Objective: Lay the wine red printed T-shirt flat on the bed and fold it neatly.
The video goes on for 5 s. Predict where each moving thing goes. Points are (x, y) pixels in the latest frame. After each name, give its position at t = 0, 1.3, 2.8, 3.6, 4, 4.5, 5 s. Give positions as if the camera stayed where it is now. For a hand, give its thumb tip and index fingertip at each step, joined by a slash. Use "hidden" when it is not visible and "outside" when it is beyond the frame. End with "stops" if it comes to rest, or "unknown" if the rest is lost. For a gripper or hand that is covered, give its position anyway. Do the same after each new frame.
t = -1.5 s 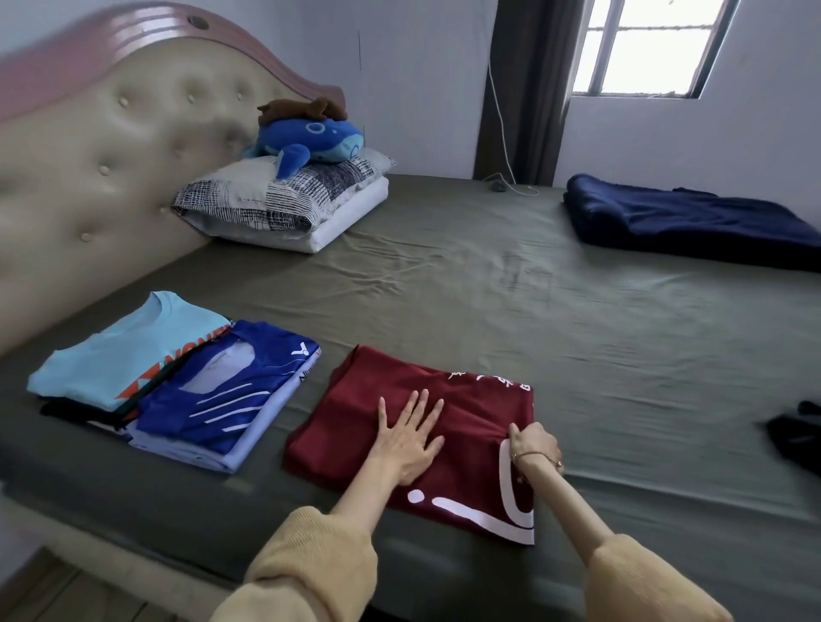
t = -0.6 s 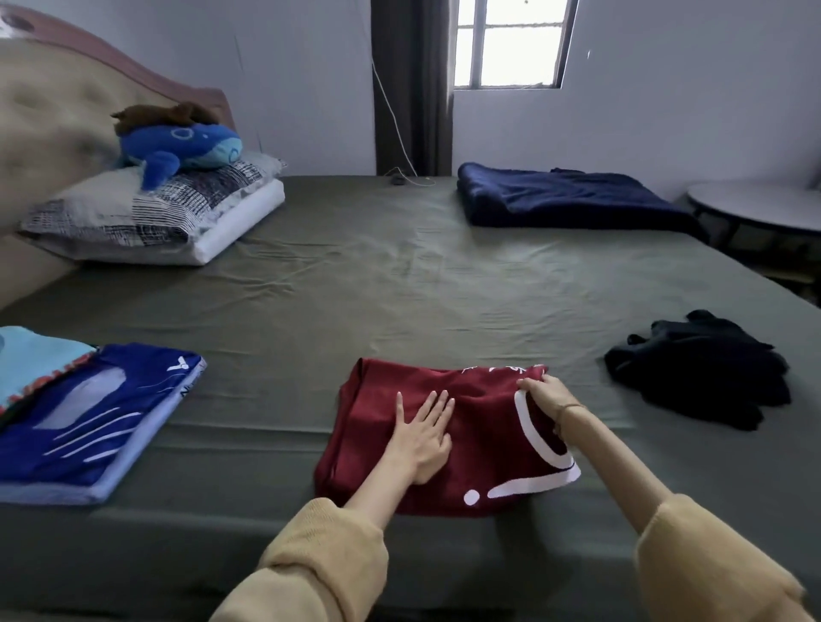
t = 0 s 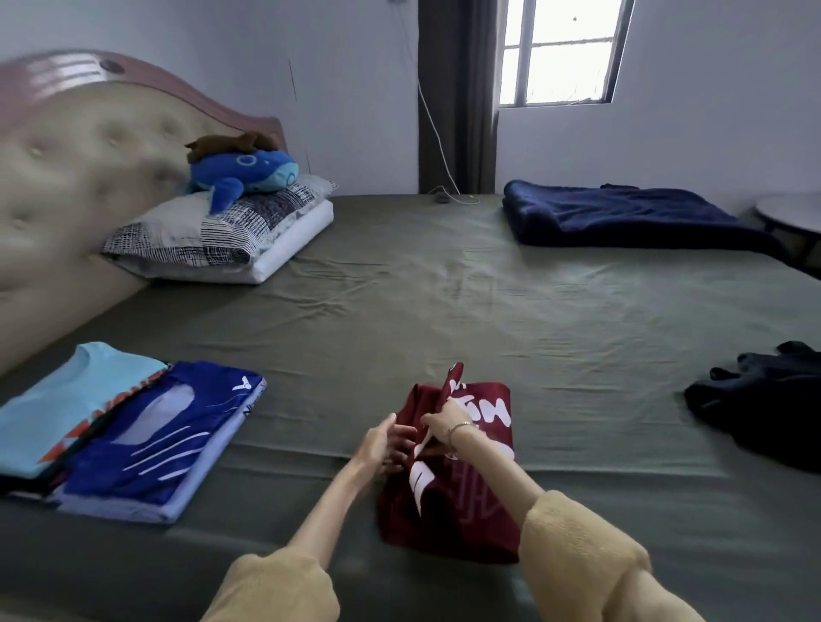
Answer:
wine red printed T-shirt: (452, 472) (473, 344) (402, 470) (158, 401) (177, 413) stops
left hand: (392, 415)/(415, 437) (432, 327)/(435, 321) (370, 448)/(382, 450) (82, 417)/(67, 405) (99, 418)/(101, 392) (140, 413)/(150, 392) (385, 369)/(395, 358)
right hand: (426, 418)/(432, 425) (500, 330)/(501, 309) (435, 426)/(428, 442) (189, 378)/(180, 374) (221, 393)/(226, 395) (237, 390)/(237, 399) (462, 372)/(460, 377)

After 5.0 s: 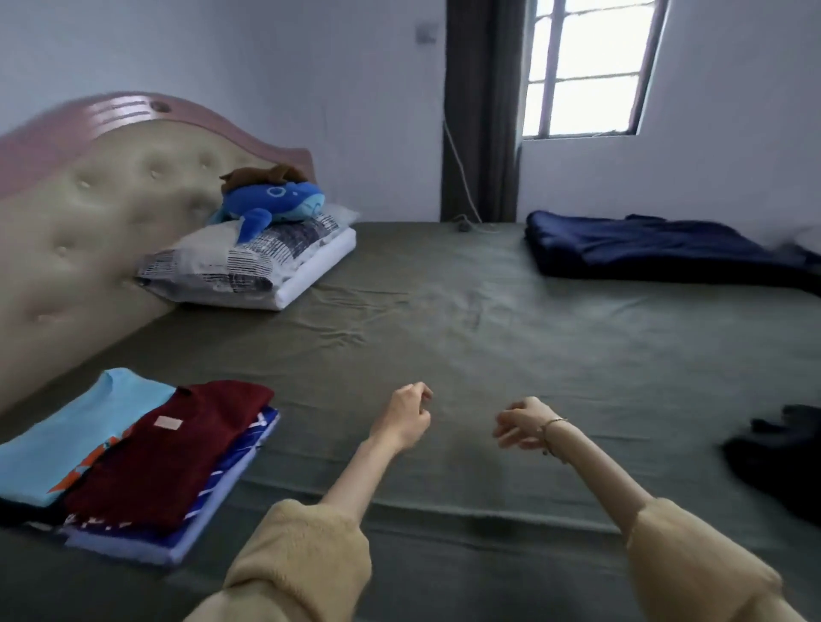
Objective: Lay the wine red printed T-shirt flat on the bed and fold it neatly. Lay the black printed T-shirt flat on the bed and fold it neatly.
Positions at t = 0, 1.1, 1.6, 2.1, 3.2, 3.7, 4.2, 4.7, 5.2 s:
black printed T-shirt: (780, 459) outside outside (578, 437) (574, 445) (612, 417) (492, 432) (413, 472) (386, 450)
left hand: (417, 410)/(428, 398) (818, 458)/(806, 461) (628, 327)/(634, 343) (391, 358)/(395, 369) (536, 412)/(536, 405) (610, 325)/(608, 307) (388, 328)/(400, 323) (360, 447)/(365, 390) (339, 355)/(363, 334)
right hand: (498, 418)/(496, 424) outside (697, 422)/(689, 389) (551, 442)/(550, 429) (672, 434)/(676, 424) (596, 315)/(602, 295) (510, 420)/(515, 410) (412, 385)/(423, 393) (451, 456)/(452, 412)

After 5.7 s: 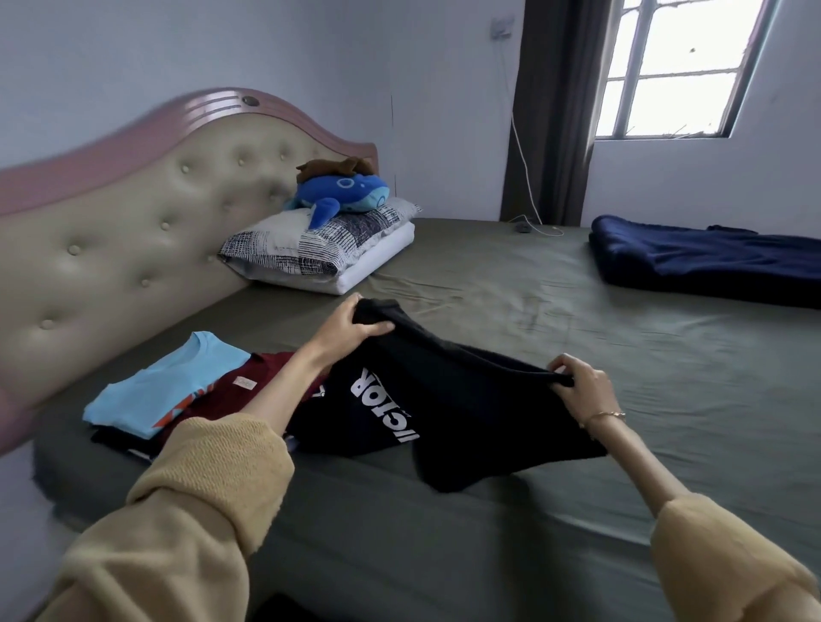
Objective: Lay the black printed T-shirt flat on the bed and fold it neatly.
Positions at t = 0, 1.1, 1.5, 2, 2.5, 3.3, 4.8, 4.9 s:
black printed T-shirt: (443, 400) (533, 421) (529, 405) (518, 394) (517, 350) (599, 175) (593, 450) (592, 455)
left hand: (394, 324)/(388, 308) (509, 375)/(475, 382) (468, 327)/(465, 334) (436, 294)/(429, 295) (430, 252)/(423, 257) (503, 79)/(514, 84) (507, 481)/(505, 490) (526, 443)/(524, 454)
right hand: (550, 383)/(548, 375) (739, 424)/(730, 416) (725, 412)/(713, 405) (654, 371)/(662, 377) (680, 318)/(664, 317) (809, 85)/(808, 93) outside (816, 589)/outside

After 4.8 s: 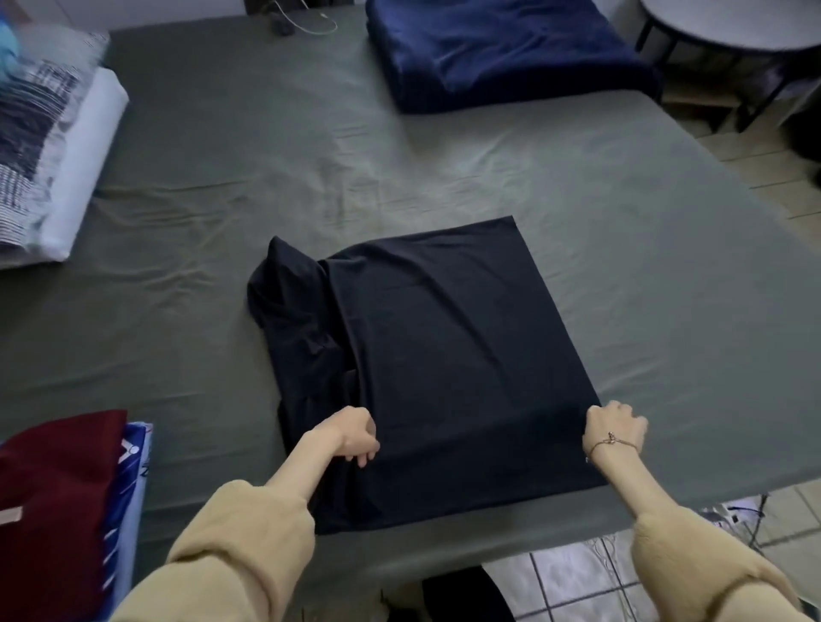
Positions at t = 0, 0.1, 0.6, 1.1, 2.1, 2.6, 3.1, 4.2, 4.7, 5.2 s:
black printed T-shirt: (430, 372) (430, 375) (425, 323) (432, 291) (406, 280) (358, 253) (350, 267) (328, 252) (336, 258) (357, 258)
left hand: (369, 444)/(370, 457) (375, 396)/(376, 407) (363, 247)/(361, 231) (363, 229)/(354, 227) (306, 221)/(301, 229) (259, 213)/(248, 212) (263, 227)/(272, 235) (261, 214)/(265, 218) (250, 225)/(253, 225) (251, 226)/(253, 226)
right hand: (582, 445)/(593, 415) (572, 408)/(579, 387) (511, 247)/(533, 237) (507, 197)/(516, 197) (455, 198)/(459, 194) (315, 210)/(323, 212) (307, 212)/(309, 207) (275, 184)/(284, 193) (293, 184)/(312, 196) (331, 209)/(334, 205)

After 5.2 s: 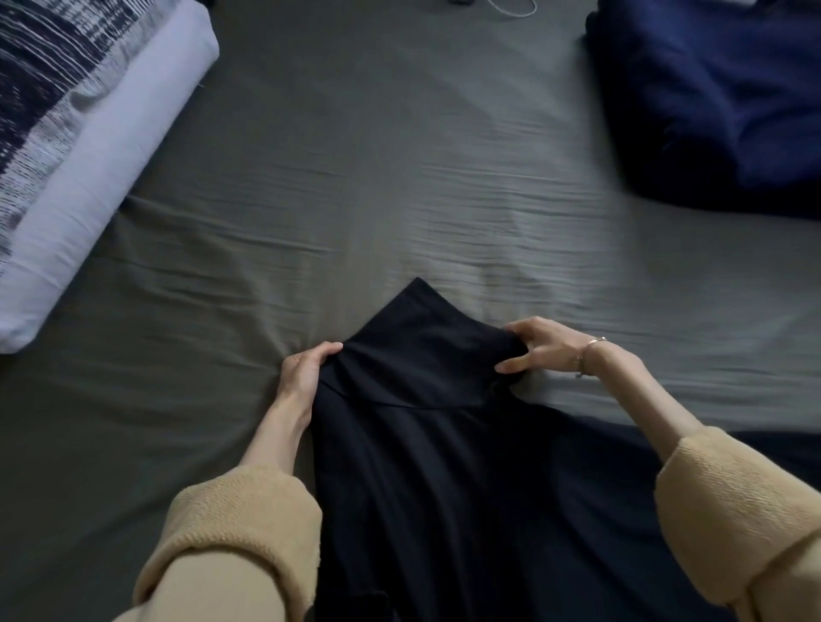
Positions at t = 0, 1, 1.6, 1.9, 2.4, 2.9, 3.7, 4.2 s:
black printed T-shirt: (526, 507) (529, 589) outside (535, 620) (455, 585) (523, 599) outside outside
left hand: (344, 346)/(347, 349) (258, 463)/(273, 458) (270, 567)/(264, 588) (228, 555)/(238, 545) (246, 504)/(223, 510) (213, 557)/(197, 574) outside outside
right hand: (492, 373)/(496, 358) (381, 459)/(379, 456) outside (302, 562)/(279, 551) (296, 439)/(273, 415) (294, 578)/(319, 581) outside outside

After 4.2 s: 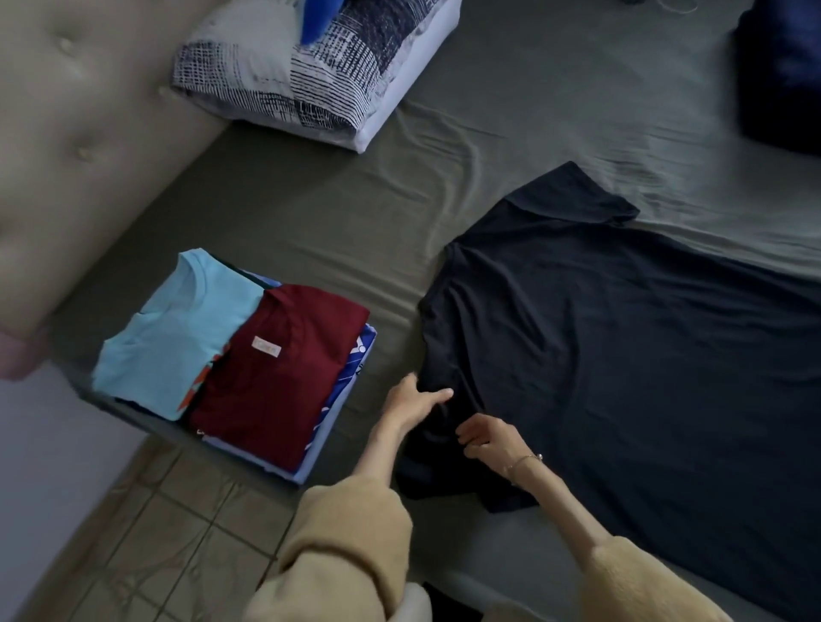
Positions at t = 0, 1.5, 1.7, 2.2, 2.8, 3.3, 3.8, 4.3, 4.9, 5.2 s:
black printed T-shirt: (622, 372) (632, 375) (633, 375) (631, 376) (631, 389) (592, 399) (592, 399) (600, 405) (568, 398) (568, 398)
left hand: (449, 387)/(412, 377) (429, 516)/(409, 509) (439, 513)/(410, 501) (436, 544)/(414, 546) (394, 398)/(379, 395) (505, 319)/(504, 302) (644, 263)/(652, 242) (715, 255)/(692, 263) (725, 260)/(714, 253) (673, 271)/(669, 248)
right hand: (469, 452)/(456, 437) (543, 534)/(541, 523) (538, 507)/(553, 509) (564, 524)/(567, 512) (547, 473)/(545, 468) (634, 384)/(637, 362) (706, 292)/(740, 271) (802, 292)/(804, 286) (778, 282)/(782, 270) (796, 303)/(819, 288)

